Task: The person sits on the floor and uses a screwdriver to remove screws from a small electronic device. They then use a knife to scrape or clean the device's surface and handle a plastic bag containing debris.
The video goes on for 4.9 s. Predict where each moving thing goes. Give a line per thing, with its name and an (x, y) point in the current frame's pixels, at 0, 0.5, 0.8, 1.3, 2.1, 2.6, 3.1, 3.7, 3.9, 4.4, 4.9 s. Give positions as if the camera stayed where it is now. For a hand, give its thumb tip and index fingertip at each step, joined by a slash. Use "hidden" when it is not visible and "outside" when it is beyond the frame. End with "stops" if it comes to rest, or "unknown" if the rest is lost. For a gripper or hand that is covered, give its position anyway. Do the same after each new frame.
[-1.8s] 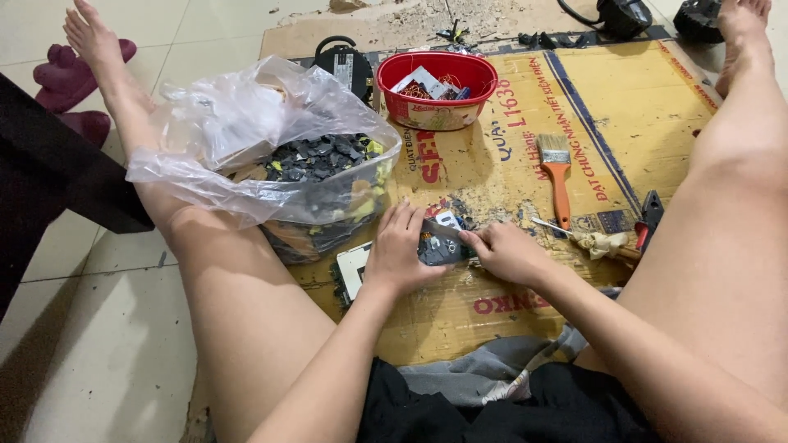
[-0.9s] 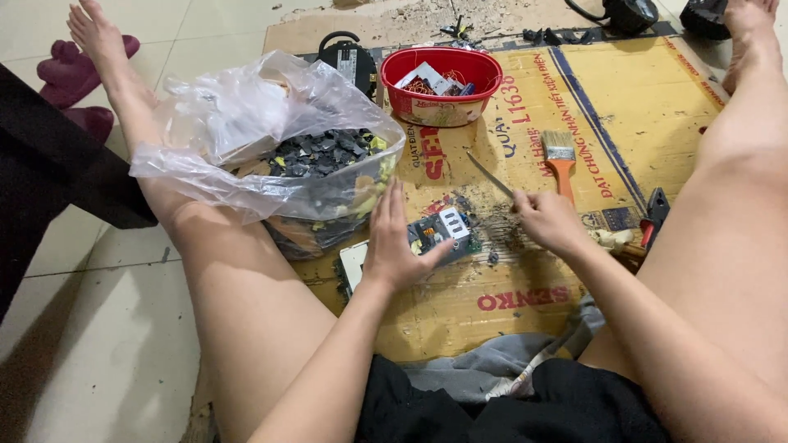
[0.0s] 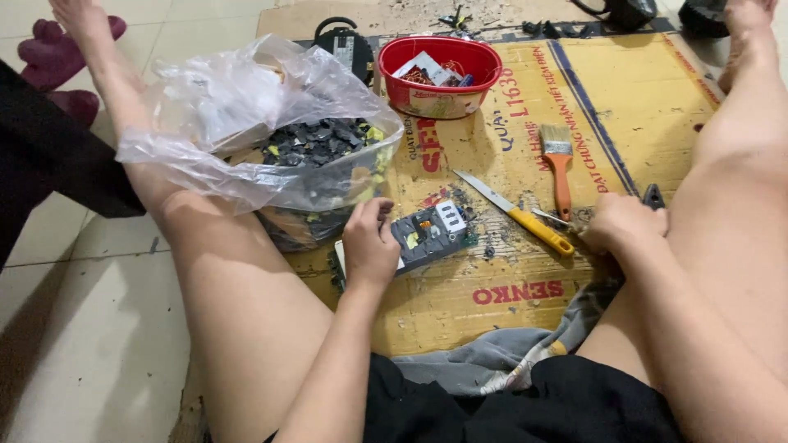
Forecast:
screwdriver with beige wrapped handle: (579, 229) (545, 197) (505, 238) (533, 267) (569, 240) (562, 241) (520, 236) (506, 255) (493, 254) (467, 262) (522, 255)
left hand: (384, 222)/(392, 205) (449, 264)/(405, 214) (447, 262)/(409, 214) (452, 258)/(415, 216) (442, 207)/(430, 210) (440, 209)/(434, 211) (438, 213)/(433, 213) (446, 212)/(434, 211) stops
right hand: (604, 242)/(603, 236) (549, 220)/(558, 199) (502, 247)/(513, 243) (521, 268)/(521, 290) (509, 254)/(514, 271) (514, 258)/(508, 267) (489, 242)/(500, 251) (471, 251)/(480, 258) (472, 255)/(471, 267) (461, 254)/(461, 264) (515, 250)/(514, 259)

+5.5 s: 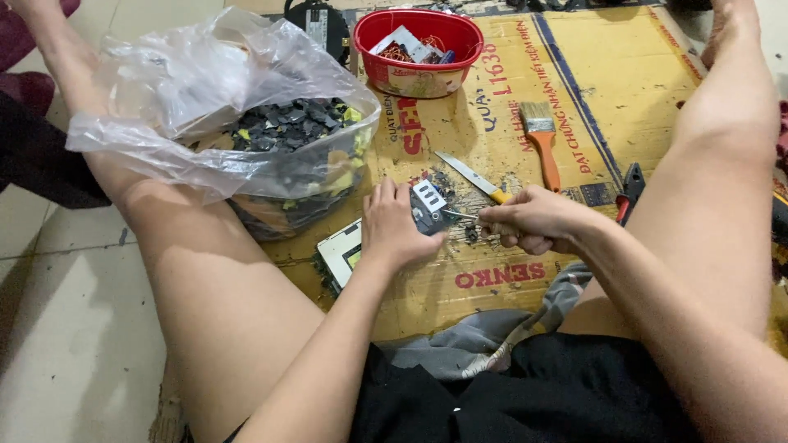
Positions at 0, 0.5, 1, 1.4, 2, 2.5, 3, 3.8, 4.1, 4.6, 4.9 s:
screwdriver with beige wrapped handle: (485, 219) (460, 222) (453, 225) (452, 230) (446, 238) (520, 237) (525, 274) (498, 251) (495, 254) (462, 271) (453, 267)
circuit board device with white plates: (383, 236) (384, 238) (385, 238) (387, 237) (389, 232) (389, 237) (398, 249) (386, 252) stops
left hand: (443, 235)/(413, 194) (434, 236)/(412, 201) (441, 233)/(409, 195) (441, 232)/(410, 193) (436, 239)/(411, 198) (438, 238)/(415, 198) (440, 255)/(433, 213) (423, 207)/(420, 215) stops
right hand: (482, 213)/(495, 236) (462, 217)/(470, 235) (460, 222)/(459, 240) (462, 230)/(444, 248) (442, 235)/(428, 254) (509, 238)/(511, 255) (519, 276)/(522, 296) (498, 248)/(507, 269) (484, 259)/(495, 277) (455, 265)/(445, 287) (444, 259)/(431, 280)

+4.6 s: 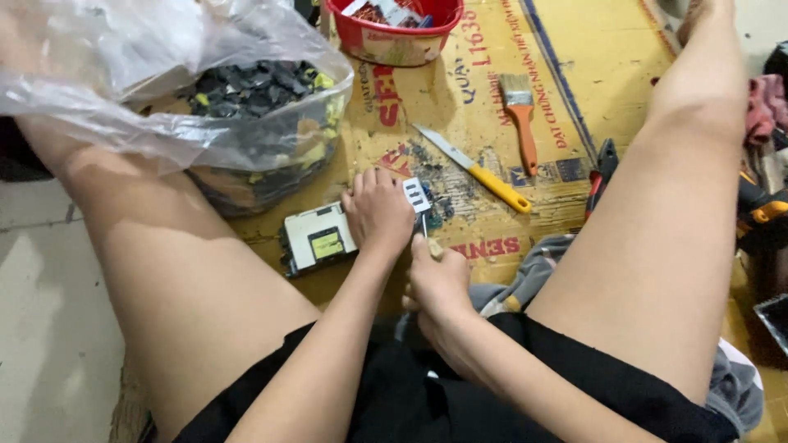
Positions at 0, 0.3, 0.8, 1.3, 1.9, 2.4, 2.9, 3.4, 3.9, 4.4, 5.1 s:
screwdriver with beige wrapped handle: (431, 245) (422, 241) (463, 243) (458, 236) (431, 235) (423, 238) (420, 239) (414, 238) (416, 235) (476, 252) (466, 229)
right hand: (423, 238)/(414, 262) (412, 233)/(399, 255) (454, 246)/(462, 268) (450, 242)/(460, 260) (411, 237)/(430, 257) (404, 234)/(401, 253) (408, 234)/(408, 252) (402, 233)/(397, 251) (408, 228)/(395, 244) (465, 251)/(480, 276) (460, 233)/(468, 253)

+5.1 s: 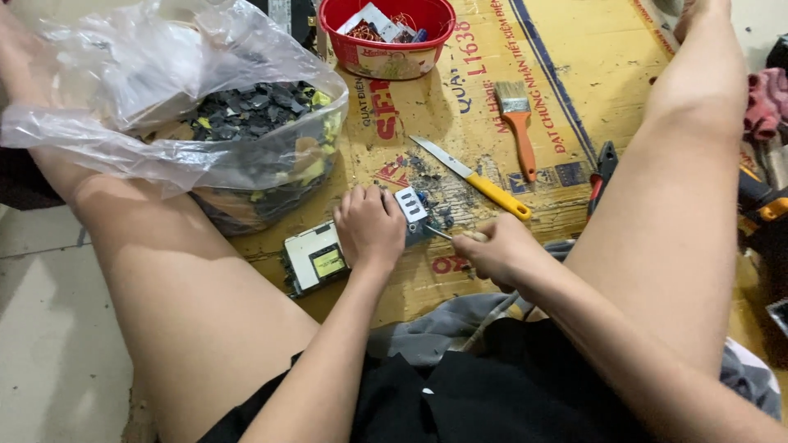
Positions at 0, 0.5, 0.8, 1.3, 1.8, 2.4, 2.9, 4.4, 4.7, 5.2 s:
screwdriver with beige wrapped handle: (465, 239) (442, 233) (452, 238) (427, 251) (479, 244) (476, 243) (464, 233) (477, 239) stops
right hand: (460, 242)/(469, 262) (445, 233)/(459, 248) (448, 245)/(458, 254) (418, 247)/(408, 267) (472, 250)/(471, 261) (465, 246)/(467, 258) (449, 239)/(457, 236) (474, 250)/(475, 261) (476, 248)/(474, 252) (475, 250)/(471, 245)

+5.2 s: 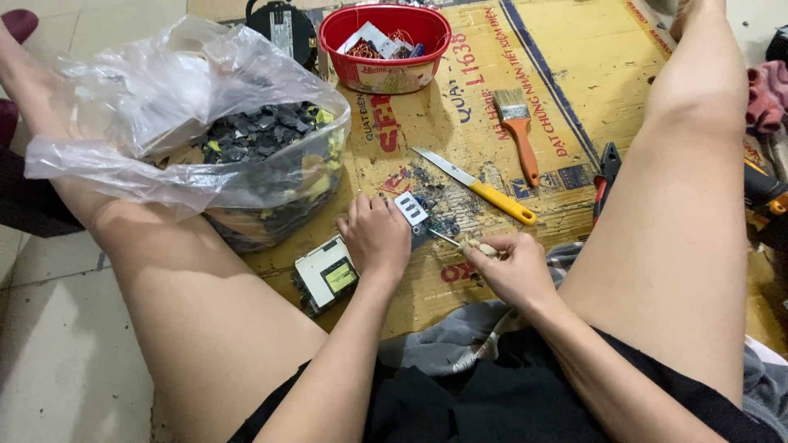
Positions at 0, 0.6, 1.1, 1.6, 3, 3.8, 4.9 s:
screwdriver with beige wrapped handle: (472, 247) (465, 245) (471, 252) (469, 252) (435, 261) (495, 233) (559, 205)
left hand: (389, 202)/(385, 207) (390, 201)/(393, 205) (390, 204)/(388, 208) (388, 203)/(386, 206) (384, 203)/(381, 207) (403, 208)/(380, 205) (475, 241)/(472, 230)
right hand: (474, 258)/(470, 253) (458, 253)/(456, 250) (470, 261)/(468, 258) (465, 260)/(466, 262) (426, 263)/(430, 258) (485, 231)/(483, 252) (554, 202)/(550, 222)

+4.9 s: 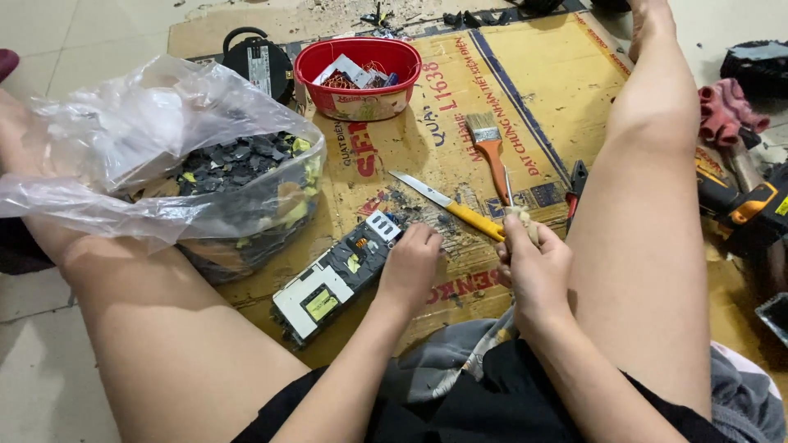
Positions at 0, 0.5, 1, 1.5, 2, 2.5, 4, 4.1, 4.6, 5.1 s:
screwdriver with beige wrapped handle: (516, 217) (435, 204) (373, 162) (354, 173) (352, 230) (164, 190) (316, 223) (344, 231) (401, 228) (481, 248)
circuit board device with white plates: (340, 276) (340, 276) (340, 276) (340, 276) (340, 276) (340, 276) (340, 276) (340, 276) (340, 276) (359, 250)
left hand: (444, 254)/(439, 244) (410, 248)/(417, 245) (282, 166)/(275, 157) (226, 188)/(224, 195) (319, 260)/(320, 263) (118, 231)/(126, 231) (260, 251)/(249, 253) (298, 266)/(260, 262) (349, 255)/(340, 261) (400, 263)/(354, 218)
right hand: (511, 214)/(508, 233) (429, 215)/(434, 212) (346, 183)/(364, 188) (335, 189)/(345, 203) (331, 247)/(344, 259) (144, 223)/(151, 230) (294, 244)/(311, 257) (326, 246)/(341, 257) (383, 235)/(393, 232) (471, 257)/(487, 249)

